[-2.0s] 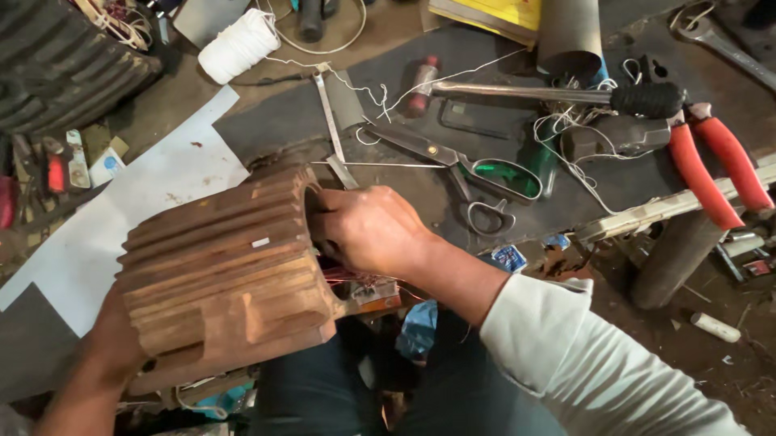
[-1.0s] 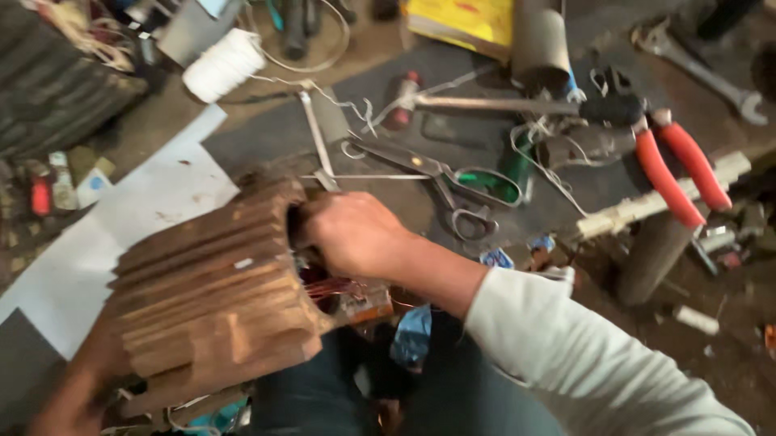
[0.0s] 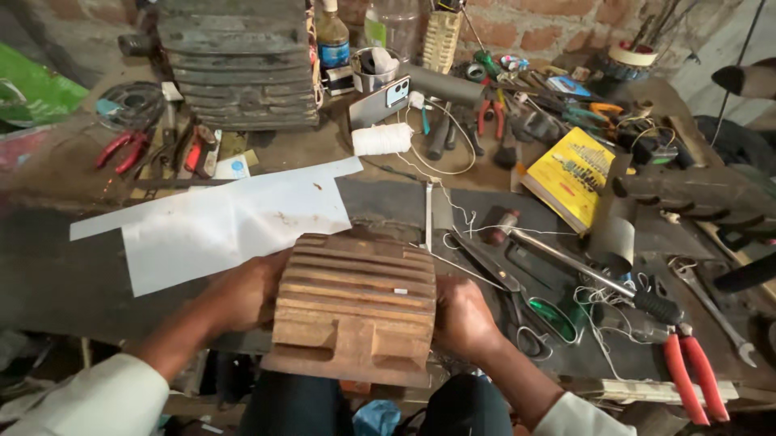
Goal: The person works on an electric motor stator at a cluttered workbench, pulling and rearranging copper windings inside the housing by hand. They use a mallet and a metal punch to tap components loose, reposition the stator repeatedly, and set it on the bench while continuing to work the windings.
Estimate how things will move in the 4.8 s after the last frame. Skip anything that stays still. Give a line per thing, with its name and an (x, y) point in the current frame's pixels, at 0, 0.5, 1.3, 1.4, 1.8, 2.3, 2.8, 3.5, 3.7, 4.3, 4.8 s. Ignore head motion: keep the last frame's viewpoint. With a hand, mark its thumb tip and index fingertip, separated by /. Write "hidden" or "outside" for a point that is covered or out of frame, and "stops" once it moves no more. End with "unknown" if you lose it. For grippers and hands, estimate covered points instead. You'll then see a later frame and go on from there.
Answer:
rusty finned motor stator with copper windings: (354, 309) (371, 307) (371, 306) (378, 303) (384, 302) (387, 301) (391, 305) (388, 304) (398, 301) (392, 299) (402, 301)
left hand: (304, 301)/(318, 253) (302, 297)/(308, 290) (306, 302)/(326, 242) (316, 294)/(327, 247) (331, 286)/(330, 253) (320, 278)/(330, 251) (323, 283)/(328, 258) (307, 288)/(318, 250) (321, 284)/(316, 284) (316, 286)/(329, 245) (324, 282)/(316, 282)
right hand: (407, 322)/(402, 296) (413, 321)/(404, 293) (416, 317)/(408, 284) (426, 310)/(415, 288) (431, 287)/(420, 280) (434, 303)/(428, 286) (438, 267)/(421, 262) (431, 291)/(417, 272) (446, 266)/(426, 267) (452, 255)/(431, 263) (428, 293)/(424, 262)

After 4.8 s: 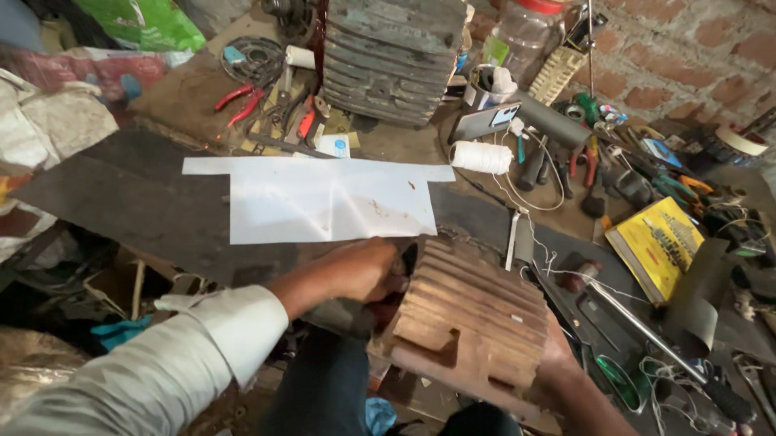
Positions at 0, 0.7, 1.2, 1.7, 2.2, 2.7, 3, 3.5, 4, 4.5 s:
rusty finned motor stator with copper windings: (468, 325) (456, 323) (461, 324) (465, 323) (477, 325) (481, 323) (503, 309) (498, 304) (481, 318) (446, 319)
left hand: (398, 283)/(387, 282) (384, 284)/(395, 268) (399, 285)/(412, 245) (392, 280)/(393, 264) (405, 285)/(397, 272) (401, 284)/(410, 255) (408, 280)/(399, 281) (414, 287)/(403, 272) (412, 286)/(414, 246) (409, 314)/(395, 276)
right hand: (494, 323)/(493, 291) (489, 322)/(485, 302) (507, 347)/(506, 305) (502, 346)/(501, 300) (508, 347)/(489, 319) (501, 301)/(494, 268) (494, 285)/(489, 258) (507, 300)/(501, 277) (502, 304)/(494, 283) (479, 319)/(495, 276)

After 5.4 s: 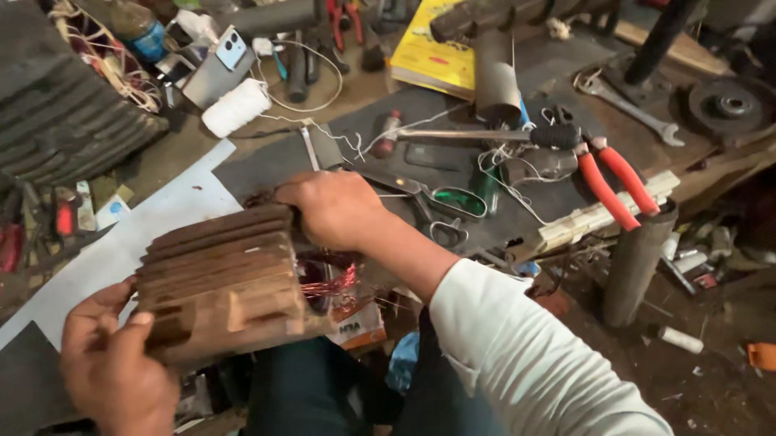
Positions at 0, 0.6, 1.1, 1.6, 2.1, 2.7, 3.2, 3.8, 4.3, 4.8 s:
rusty finned motor stator with copper windings: (228, 285) (232, 291) (205, 270) (197, 264) (203, 278) (180, 277) (198, 272) (202, 267) stops
left hand: (143, 319)/(126, 297) (153, 320)/(147, 310) (103, 230)/(117, 230) (108, 191)/(126, 196) (118, 226)/(133, 220) (248, 376)/(233, 364) (268, 350)/(264, 336) (279, 349)/(258, 340) (272, 334)/(266, 328) (276, 339)/(259, 337)
right hand: (308, 215)/(280, 200) (299, 219)/(276, 200) (278, 202)/(277, 190) (279, 211)/(276, 199) (301, 248)/(305, 236) (300, 369)/(291, 343) (297, 335)/(288, 318) (290, 347)/(285, 326) (293, 325)/(295, 302) (296, 322)/(287, 307)

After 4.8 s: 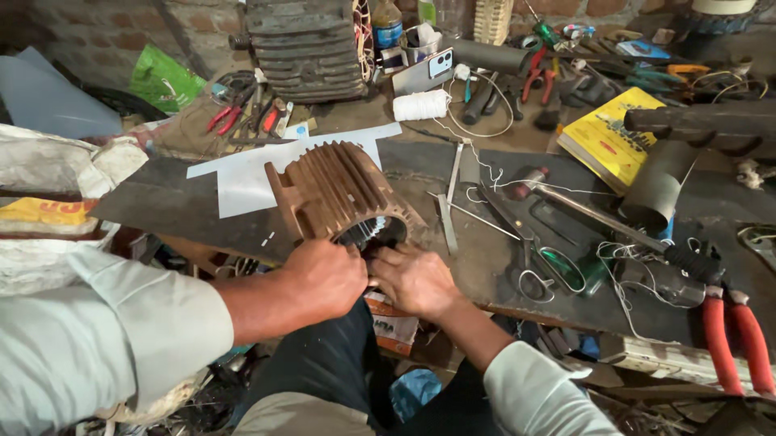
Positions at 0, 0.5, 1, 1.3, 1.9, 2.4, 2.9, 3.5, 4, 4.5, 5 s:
left hand: (353, 285)/(342, 276) (352, 282)/(343, 275) (354, 285)/(346, 279) (350, 274)/(347, 264) (349, 276)/(277, 215) (297, 253)/(257, 192) (346, 216)/(339, 159) (351, 209)/(339, 170) (330, 205)/(323, 169) (358, 259)/(275, 201) (355, 255)/(273, 198)
right hand: (374, 283)/(374, 267) (371, 283)/(373, 268) (379, 276)/(374, 266) (418, 274)/(419, 248) (355, 287)/(355, 277) (329, 283)/(343, 255) (333, 274)/(336, 266) (387, 261)/(384, 286) (391, 257)/(397, 275) (401, 281)/(401, 275) (379, 285)/(379, 260)

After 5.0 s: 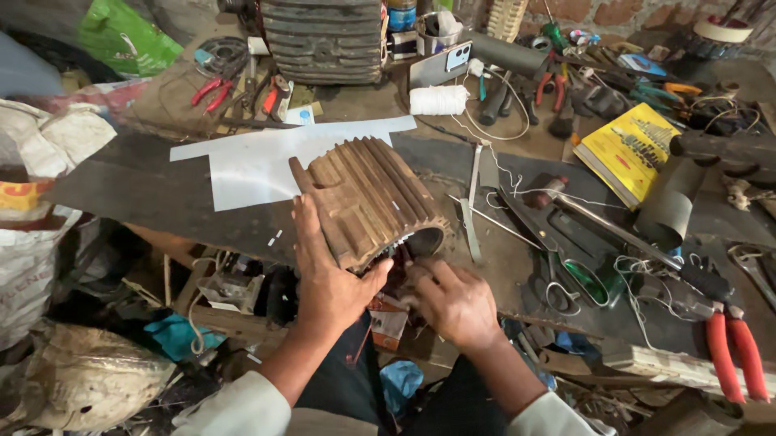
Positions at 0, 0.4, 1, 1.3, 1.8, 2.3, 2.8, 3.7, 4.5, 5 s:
rusty finned motor stator with copper windings: (369, 206) (369, 207) (374, 207) (371, 206) (357, 186) (330, 189) (314, 194) (388, 193) (386, 199) (401, 193)
long shiny metal strip: (474, 176) (474, 176) (474, 176) (474, 176) (474, 176) (474, 176) (474, 176) (474, 176) (481, 174) (488, 162)
short flat grey metal bar: (469, 229) (469, 229) (469, 229) (469, 229) (469, 229) (469, 229) (469, 229) (469, 229) (479, 240) (506, 213)
left hand: (384, 265)/(303, 201) (372, 264)/(304, 202) (374, 126)/(352, 112) (370, 145)/(345, 160) (333, 132)/(315, 162) (342, 228)/(322, 209) (252, 189)/(249, 191) (372, 194)/(378, 152) (343, 178)/(363, 151) (382, 181)/(405, 155)
right hand: (408, 297)/(409, 271) (392, 283)/(402, 262) (397, 269)/(413, 235) (336, 260)/(410, 226) (305, 226)/(408, 182) (367, 147)/(361, 140) (323, 211)/(356, 157) (435, 239)/(444, 204) (495, 197)/(519, 173) (391, 255)/(417, 203)

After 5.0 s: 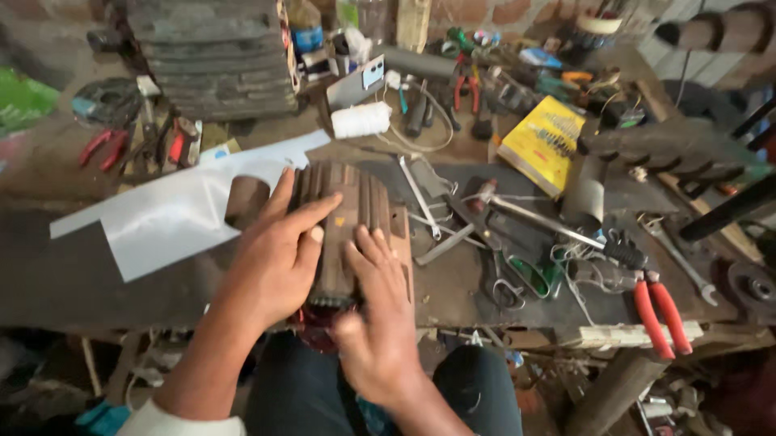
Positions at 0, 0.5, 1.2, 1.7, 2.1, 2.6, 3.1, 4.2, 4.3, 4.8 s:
rusty finned motor stator with copper windings: (337, 240) (331, 239) (379, 257) (376, 241) (376, 244) stops
long shiny metal strip: (418, 196) (406, 171) (405, 187) stops
short flat grey metal bar: (445, 245) (431, 254) (445, 230) stops
left hand: (315, 229)/(334, 196) (306, 230)/(323, 198) (408, 251)/(409, 215) (345, 338)/(340, 331) (367, 345)/(351, 333) (351, 341)/(342, 334) (362, 343)/(349, 339) (346, 333)/(303, 265) (342, 331)/(304, 267) (342, 317)/(307, 240)
right hand: (338, 315)/(356, 246) (432, 152)/(399, 165) (477, 312)/(471, 306) (369, 342)/(372, 339) (376, 358)/(379, 340) (376, 351)/(375, 335) (377, 358)/(372, 338) (361, 375)/(359, 337) (358, 363)/(354, 331) (367, 346)/(364, 339)

